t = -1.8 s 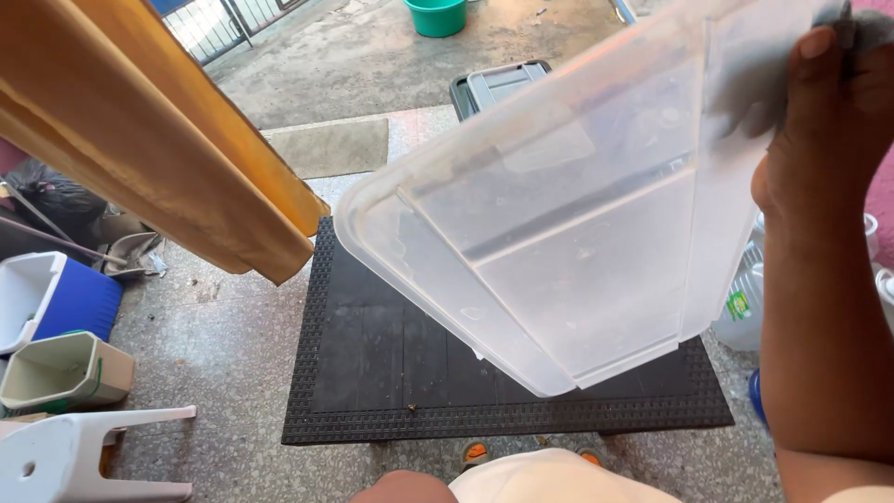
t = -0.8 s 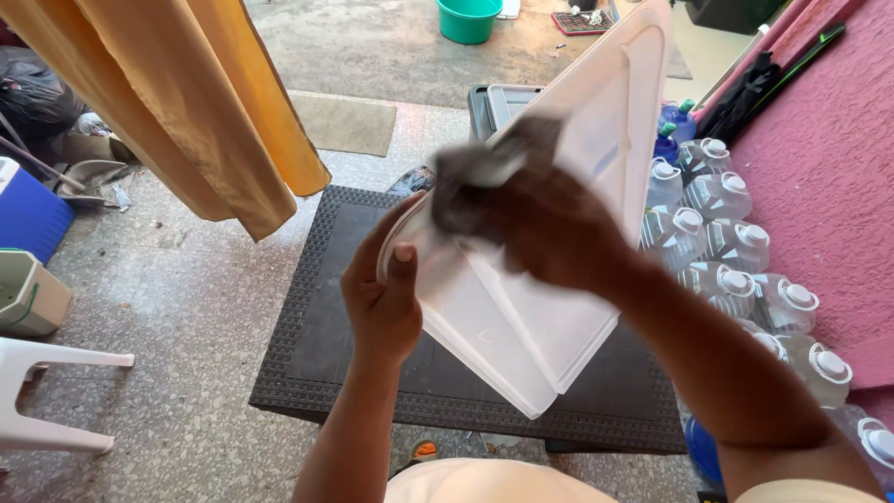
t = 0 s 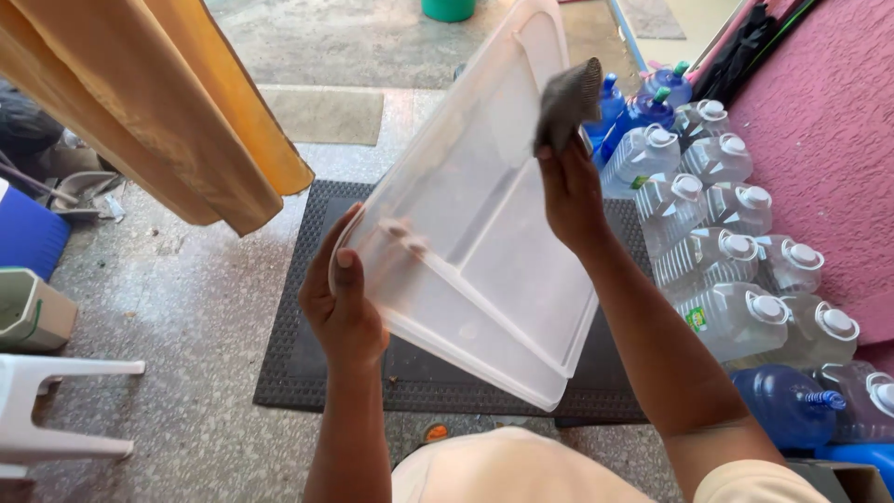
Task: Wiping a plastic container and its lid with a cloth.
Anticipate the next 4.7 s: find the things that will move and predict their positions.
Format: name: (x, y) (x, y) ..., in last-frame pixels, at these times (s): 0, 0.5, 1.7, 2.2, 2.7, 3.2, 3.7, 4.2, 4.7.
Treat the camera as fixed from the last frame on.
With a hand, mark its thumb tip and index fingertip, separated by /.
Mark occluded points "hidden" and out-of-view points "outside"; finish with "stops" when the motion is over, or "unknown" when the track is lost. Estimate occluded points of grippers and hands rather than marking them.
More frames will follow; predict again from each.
large clear plastic lid: (482, 224) (500, 219) (398, 250) (545, 232) (516, 281) (495, 316) (545, 313) (565, 309) (569, 312)
grey cloth: (568, 105) (471, 225) (569, 367) (612, 327) (702, 340) (692, 259) (448, 295) (477, 255) (487, 209)
left hand: (337, 248)/(346, 208) (345, 226)/(347, 189) (253, 296)/(263, 298) (413, 285)/(401, 314) unknown
right hand: (535, 163)/(530, 155) (439, 303)/(443, 283) (540, 409)/(540, 378) (601, 374)/(609, 366) (713, 358)/(721, 361) (670, 305)/(668, 299) (478, 333)/(470, 332) (466, 281)/(465, 281) (471, 256)/(472, 246)

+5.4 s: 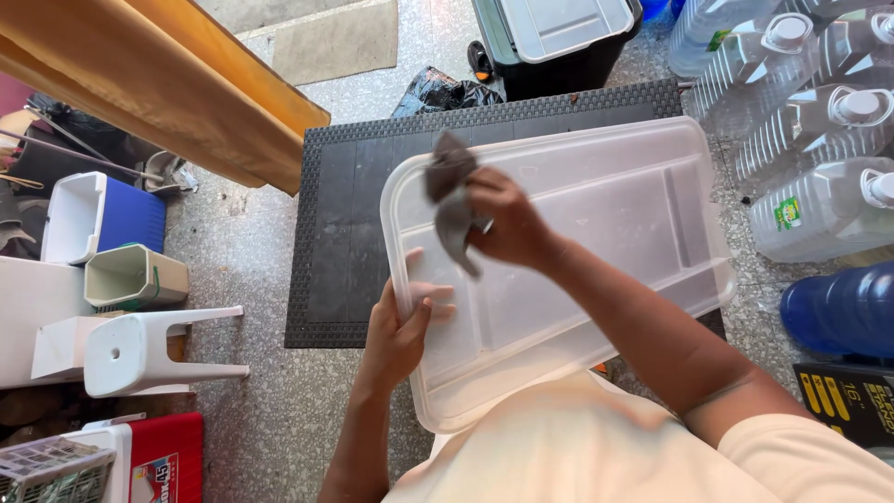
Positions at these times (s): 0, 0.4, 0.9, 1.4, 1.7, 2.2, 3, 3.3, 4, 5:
large clear plastic lid: (559, 258) (563, 248) (561, 252) (577, 238) (569, 235) (566, 241) (585, 232) (589, 235) (571, 247) (537, 250)
grey cloth: (451, 196) (423, 173) (526, 179) (516, 216) (506, 274) (469, 314) (532, 297) (539, 303) (572, 328) (533, 336)
left hand: (426, 301)/(419, 257) (431, 300)/(426, 272) (430, 286)/(419, 251) (436, 274)/(436, 245) (427, 266)/(426, 242) (432, 264)/(428, 238) (463, 261)/(459, 232) (467, 256)/(462, 230) (447, 255)/(442, 234) (393, 280)/(397, 275)
right hand: (455, 215)/(460, 210) (421, 249)/(418, 218) (499, 232)/(514, 200) (499, 265)/(500, 243) (510, 336)/(516, 331) (486, 363)/(480, 362) (524, 333)/(519, 324) (527, 344)/(522, 334) (544, 366)/(552, 351) (540, 374)/(530, 363)

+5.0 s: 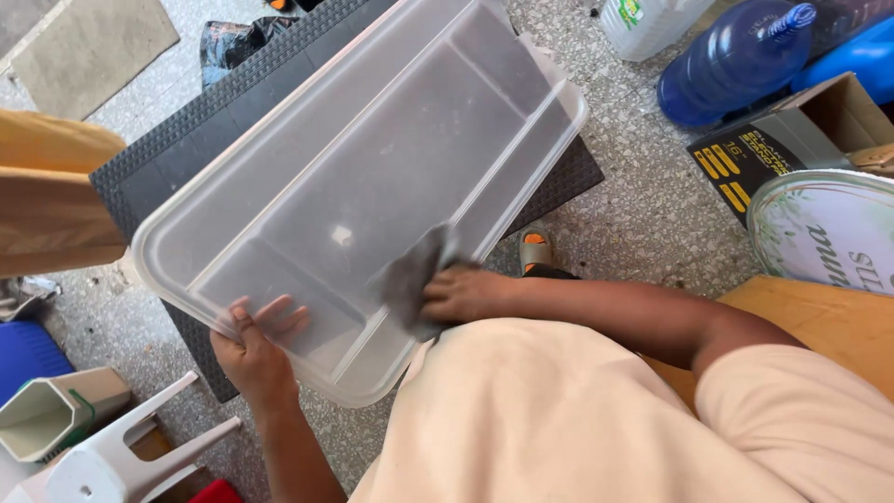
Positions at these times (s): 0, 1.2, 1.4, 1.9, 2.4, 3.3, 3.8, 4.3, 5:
large clear plastic lid: (370, 196) (377, 261) (374, 263) (363, 256) (346, 241) (168, 100) outside outside outside
grey cloth: (416, 279) (451, 123) (421, 170) (493, 108) (437, 220) (636, 248) (719, 187) (758, 128) outside
left hand: (228, 317)/(235, 306) (275, 398)/(268, 402) (271, 395)/(263, 399) (265, 400)/(261, 404) (241, 376)/(238, 379) (63, 280)/(66, 282) unknown
right hand: (441, 310)/(426, 305) (437, 168)/(436, 132) (425, 220)/(420, 196) (486, 131)/(485, 112) (449, 259)/(434, 245) (655, 252)/(653, 263) (740, 183)/(729, 192) (785, 120)/(786, 136) outside

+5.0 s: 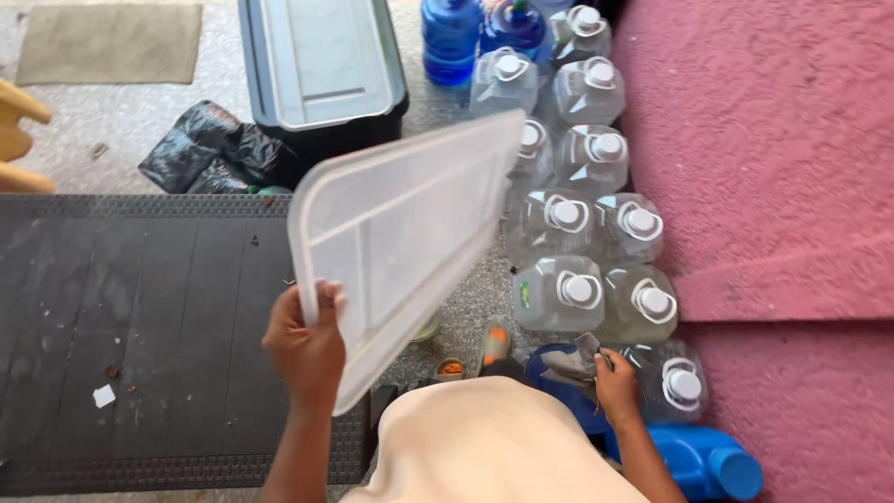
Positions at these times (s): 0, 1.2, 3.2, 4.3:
large clear plastic lid: (405, 238) outside (609, 47) (622, 63)
grey cloth: (573, 363) (507, 61) (634, 63) (633, 84)
left hand: (330, 293)/(324, 291) outside (337, 117)/(330, 128) (336, 130)/(332, 135)
right hand: (598, 361)/(598, 354) (485, 63)/(496, 49) (638, 53)/(645, 55) (662, 72)/(680, 60)

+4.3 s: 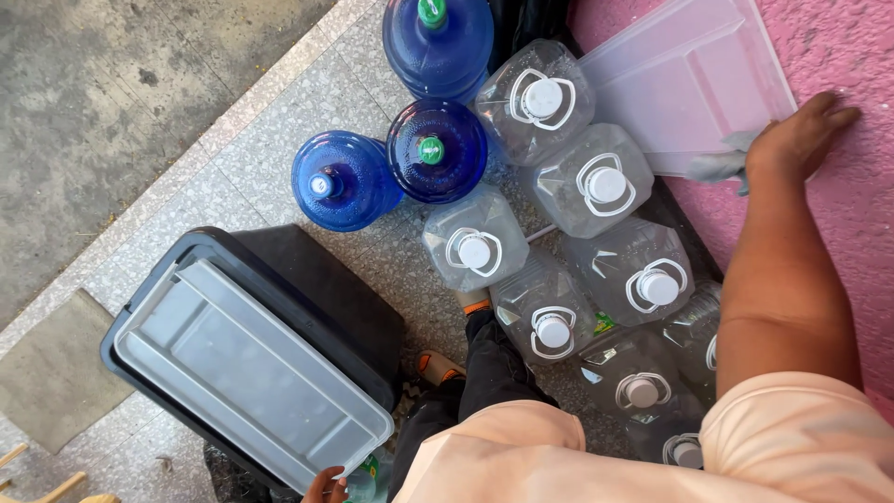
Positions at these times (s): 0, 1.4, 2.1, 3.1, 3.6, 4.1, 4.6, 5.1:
large clear plastic lid: (684, 91) (603, 85) (603, 85) (603, 85) hidden hidden hidden hidden
grey cloth: (724, 162) (611, 152) (694, 312) (333, 472) outside outside outside outside
smaller clear plastic lid: (251, 374) (251, 374) (297, 358) outside outside outside outside outside
left hand: (344, 474)/(342, 467) (381, 484)/(378, 476) (390, 462)/(395, 456) outside outside outside outside outside
right hand: (790, 131)/(835, 94) (650, 112)/(644, 93) (678, 312)/(650, 281) (317, 478)/(321, 453) outside outside outside outside

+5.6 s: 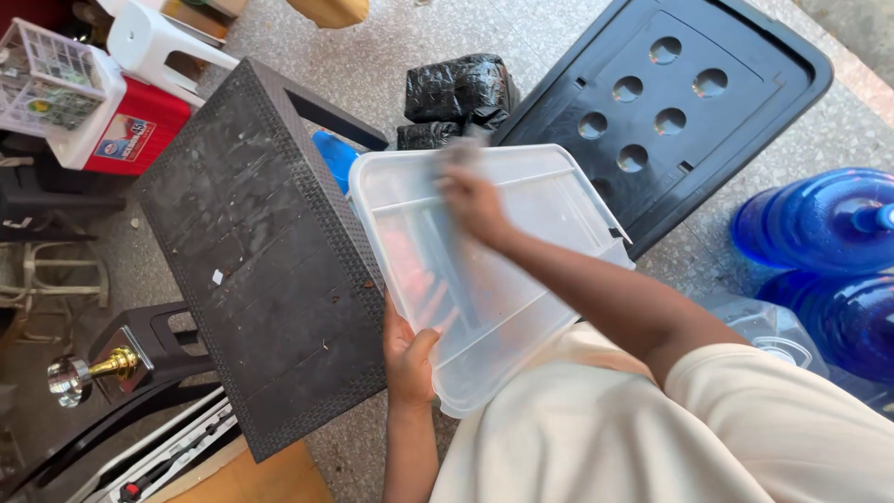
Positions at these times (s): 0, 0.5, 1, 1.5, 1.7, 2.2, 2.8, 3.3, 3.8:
grey cloth: (458, 156) (499, 167) (498, 204) (437, 209) (445, 288) (432, 225) (459, 244) (375, 164) (436, 223)
left hand: (445, 326)/(392, 272) (442, 359)/(405, 278) (439, 340)/(385, 270) (446, 336)/(395, 265) (430, 315)/(385, 274) (440, 316)/(398, 274) (450, 323)/(396, 269) (454, 346)/(409, 274) (443, 331)/(392, 265)
right hand: (448, 196)/(441, 178) (469, 167)/(466, 162) (476, 240)/(469, 209) (438, 259)/(419, 242) (462, 348)/(442, 355) (433, 271)/(419, 266) (456, 282)/(446, 273) (400, 173)/(377, 151) (446, 258)/(422, 243)

